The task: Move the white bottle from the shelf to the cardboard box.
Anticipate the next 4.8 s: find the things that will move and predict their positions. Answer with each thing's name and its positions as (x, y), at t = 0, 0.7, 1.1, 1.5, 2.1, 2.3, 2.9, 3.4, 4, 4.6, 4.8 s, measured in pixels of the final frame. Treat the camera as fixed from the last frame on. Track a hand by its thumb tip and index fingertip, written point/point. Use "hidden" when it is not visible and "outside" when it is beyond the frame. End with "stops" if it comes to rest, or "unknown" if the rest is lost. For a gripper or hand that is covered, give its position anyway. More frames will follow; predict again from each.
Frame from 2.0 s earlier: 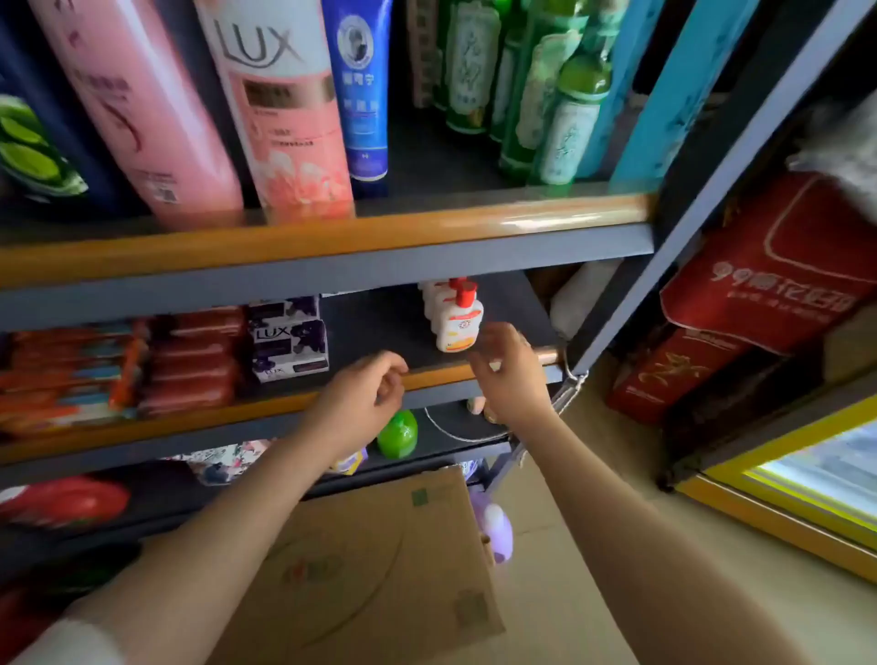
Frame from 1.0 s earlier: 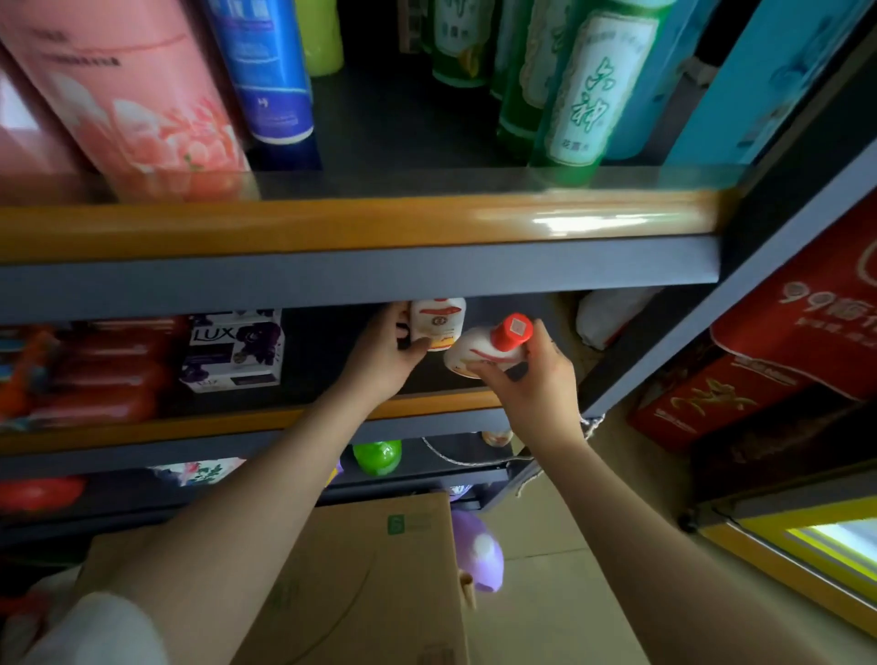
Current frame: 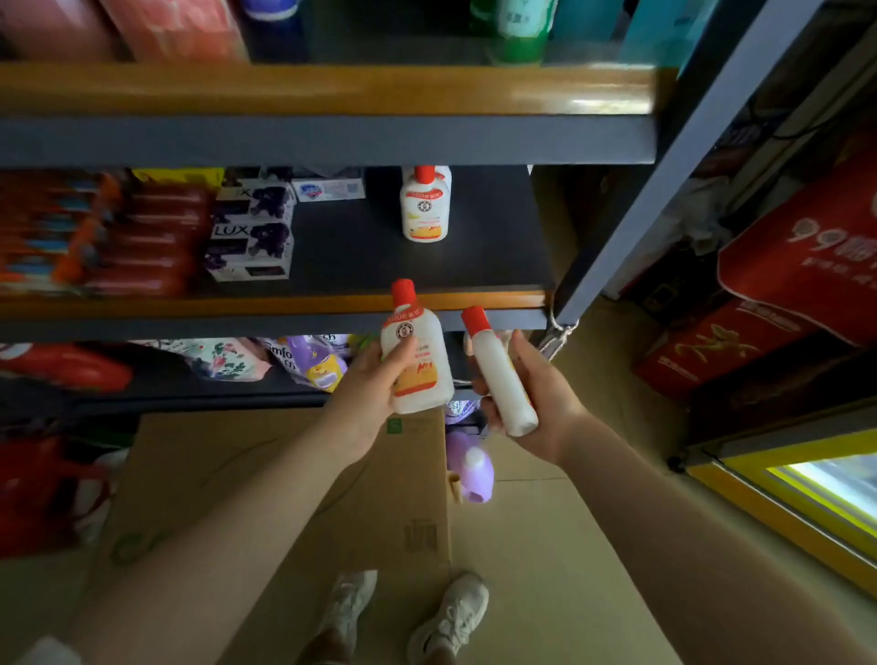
white bottle with red cap: (502, 377) (422, 453) (413, 479) (413, 466) (400, 464) (398, 455) (407, 432) (399, 436) (391, 431) stops
white bottle with red cap: (415, 354) (290, 453) (279, 463) (312, 448) (331, 469) (330, 462) (357, 419) (358, 441) (387, 410) stops
left hand: (414, 336)/(421, 333) (314, 440)/(337, 441) (318, 444)/(342, 444) (319, 429)/(343, 432) (345, 467)/(335, 441) (342, 471)/(333, 446) (362, 427)/(351, 415) (351, 454)/(374, 418) (381, 421)/(380, 402) (346, 397)/(357, 376) (332, 336)/(351, 318)
right hand: (506, 331)/(473, 360) (403, 435)/(409, 408) (387, 400)/(384, 455) (404, 447)/(401, 439) (391, 459)/(394, 446) (385, 465)/(396, 441) (400, 438)/(412, 430) (405, 434)/(394, 423) (392, 434)/(401, 424) (398, 385)/(397, 379) (412, 286)/(398, 291)

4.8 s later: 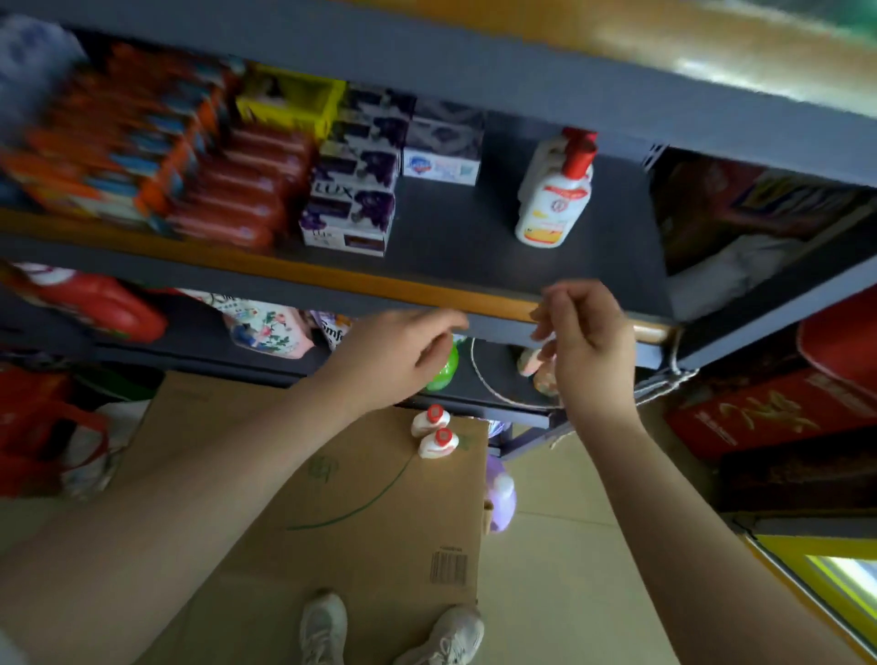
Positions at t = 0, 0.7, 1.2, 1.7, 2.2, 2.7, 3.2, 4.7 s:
white bottle with red cap: (555, 203) (549, 213) (617, 276) (616, 338) (520, 444) (470, 462) (479, 492) (450, 495)
white bottle with red cap: (540, 167) (540, 167) (551, 193) (571, 247) (453, 406) (389, 451) (389, 443) (420, 466)
left hand: (449, 337)/(465, 319) (491, 214)/(511, 192) (560, 210)/(539, 183) (571, 269)/(562, 227) (462, 409)/(473, 396) (406, 443)/(434, 473) (406, 439)/(427, 456) (426, 478)/(433, 457)
right hand: (554, 296)/(545, 299) (544, 206)/(563, 189) (633, 240)/(626, 250) (631, 307)/(600, 316) (503, 436)/(510, 413) (453, 464)/(478, 447) (476, 459)/(465, 458) (448, 504)/(451, 483)

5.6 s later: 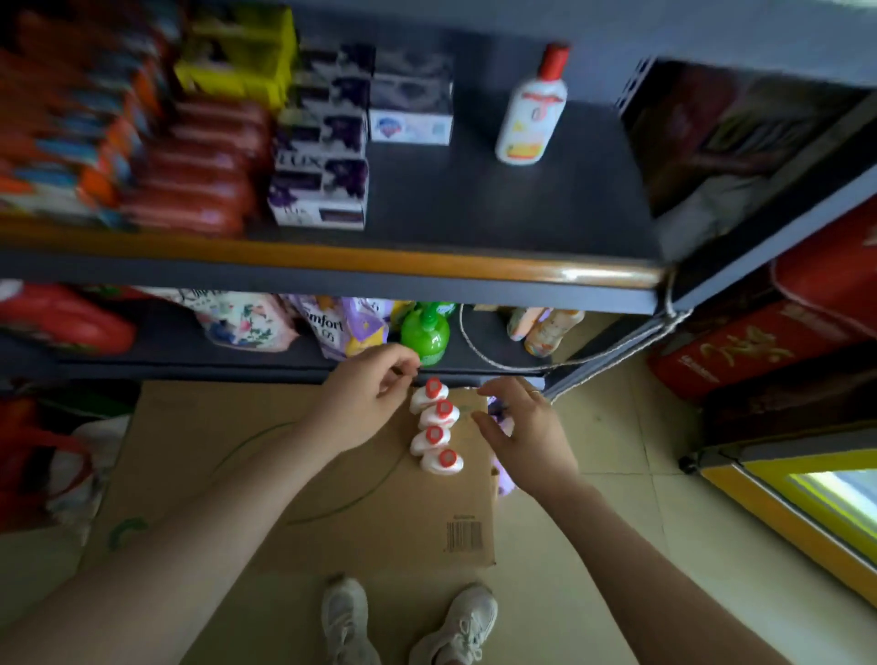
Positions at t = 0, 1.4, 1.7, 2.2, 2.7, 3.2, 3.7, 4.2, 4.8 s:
white bottle with red cap: (532, 114) (554, 250) (521, 356) (503, 443) (506, 484) (460, 488) (459, 494) (443, 492) (443, 490)
left hand: (406, 378)/(418, 371) (413, 320)/(427, 261) (394, 384)/(411, 346) (394, 459)/(406, 440) (430, 477)/(448, 465) (455, 461)/(461, 481) (452, 507)/(460, 464) (461, 489)/(437, 487) (438, 508)/(445, 480)
right hand: (474, 411)/(477, 392) (547, 260)/(549, 252) (512, 370)/(517, 351) (486, 456)/(459, 414) (482, 441)/(490, 464) (482, 459)/(472, 471) (443, 509)/(468, 492) (439, 500)/(453, 504) (447, 489)/(465, 464)

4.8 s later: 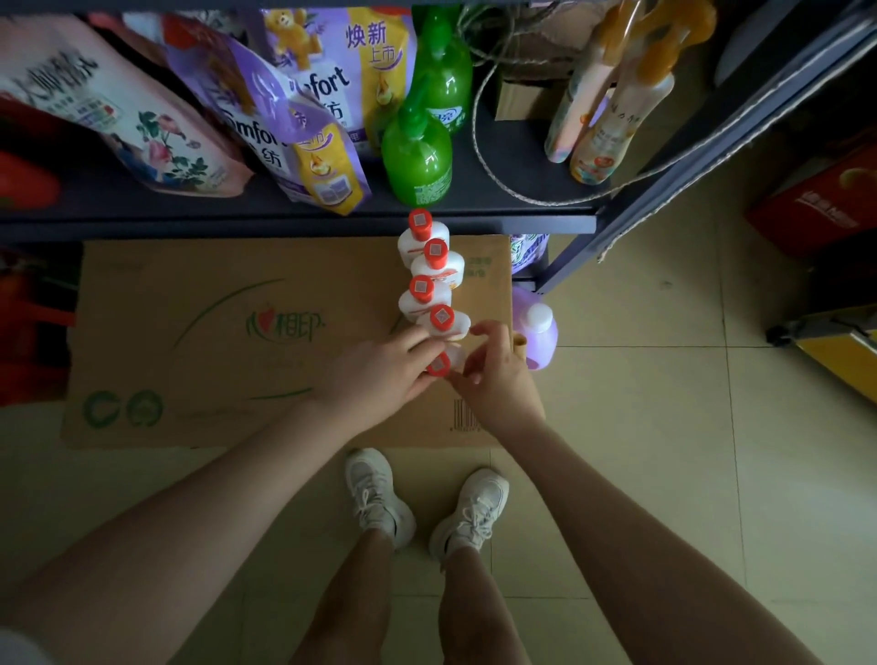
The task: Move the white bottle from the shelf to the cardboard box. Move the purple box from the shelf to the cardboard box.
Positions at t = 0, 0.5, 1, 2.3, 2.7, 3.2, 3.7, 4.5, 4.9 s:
purple and white LUX soap box: outside outside outside outside outside (329, 212) (412, 372) (418, 379) (306, 359)
purple and white LUX soap box: outside outside outside outside outside (108, 154) (135, 391) (227, 394) (193, 342)
left hand: (431, 384)/(440, 350) (377, 343)/(374, 327) outside outside outside (84, 52)/(243, 89) (151, 473)/(169, 215) (245, 358)/(233, 331) (221, 373)/(223, 311)
right hand: (444, 360)/(471, 329) (496, 313)/(493, 282) outside outside outside (198, 137)/(320, 172) (279, 534)/(471, 248) (375, 352)/(437, 313) (280, 321)/(273, 260)

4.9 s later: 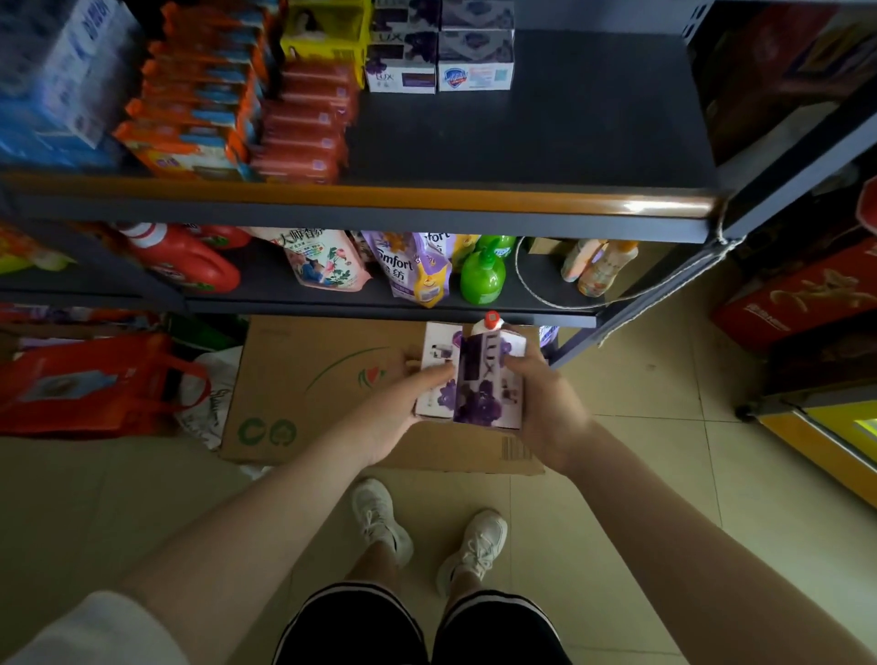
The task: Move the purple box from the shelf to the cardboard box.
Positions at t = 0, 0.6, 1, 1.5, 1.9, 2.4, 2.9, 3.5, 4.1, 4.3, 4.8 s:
purple and white LUX soap box: (491, 380) (471, 394) (456, 389) (417, 380) (417, 367) (412, 343) hidden hidden hidden hidden hidden
purple and white LUX soap box: (440, 372) (432, 392) (419, 387) (380, 371) (379, 374) (393, 384) (427, 345) (438, 343) stops
lavender Safeguard soap box: (476, 62) (476, 62) (476, 62) (476, 62) (476, 62) (476, 62) (476, 62) (476, 62) (476, 62) (469, 64) (479, 110)
left hand: (455, 384)/(452, 360) (436, 335)/(454, 386) (432, 364)/(422, 367) (386, 395)/(382, 347) (375, 394)/(360, 343) (382, 399)/(380, 354) (416, 372)/(411, 332) (432, 362)/(419, 307) (398, 229)/(394, 175) (397, 240)/(390, 199) (399, 241)/(390, 203)
right hand: (486, 364)/(478, 341) (473, 324)/(447, 376) (456, 357)/(431, 367) (431, 378)/(429, 375) (431, 360)/(438, 358) (434, 354)/(429, 315) (445, 318)/(427, 308) (468, 296)/(450, 298) (496, 116)/(483, 84) (499, 104)/(489, 45) (486, 149)/(497, 87)

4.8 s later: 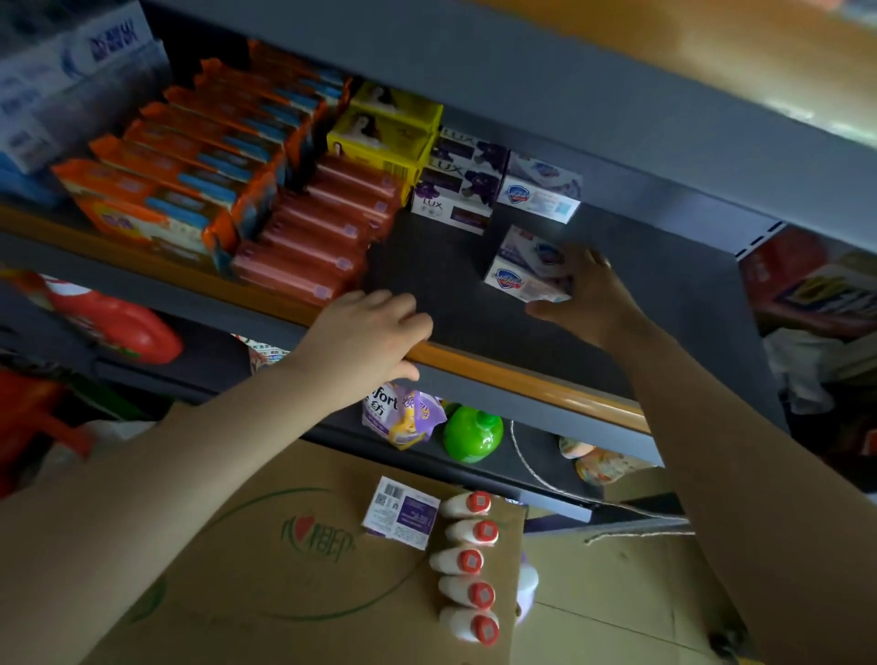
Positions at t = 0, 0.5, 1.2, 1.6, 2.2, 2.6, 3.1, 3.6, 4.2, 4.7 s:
lavender Safeguard soap box: (530, 269) (507, 407) (481, 503) (468, 550) (463, 557) (403, 554) (370, 582) (393, 563) stops
lavender Safeguard soap box: (541, 188) (541, 188) (541, 188) (541, 188) (541, 188) (541, 188) (541, 188) (541, 188) (541, 188) (526, 202)
left hand: (397, 393)/(400, 346) (488, 426)/(481, 365) (416, 506)/(435, 438) (424, 474)/(452, 495) (409, 631)/(421, 475) (357, 631)/(381, 504) (349, 607)/(359, 538) (366, 561)/(361, 501) (456, 334)/(414, 298) (447, 322)/(405, 311)
right hand: (527, 310)/(553, 249) (496, 450)/(543, 360) (468, 537)/(512, 478) (480, 573)/(503, 523) (494, 582)/(511, 543) (460, 620)/(465, 536) (382, 604)/(389, 583) (438, 554)/(423, 540) (542, 266)/(551, 240) (554, 227)/(551, 187)

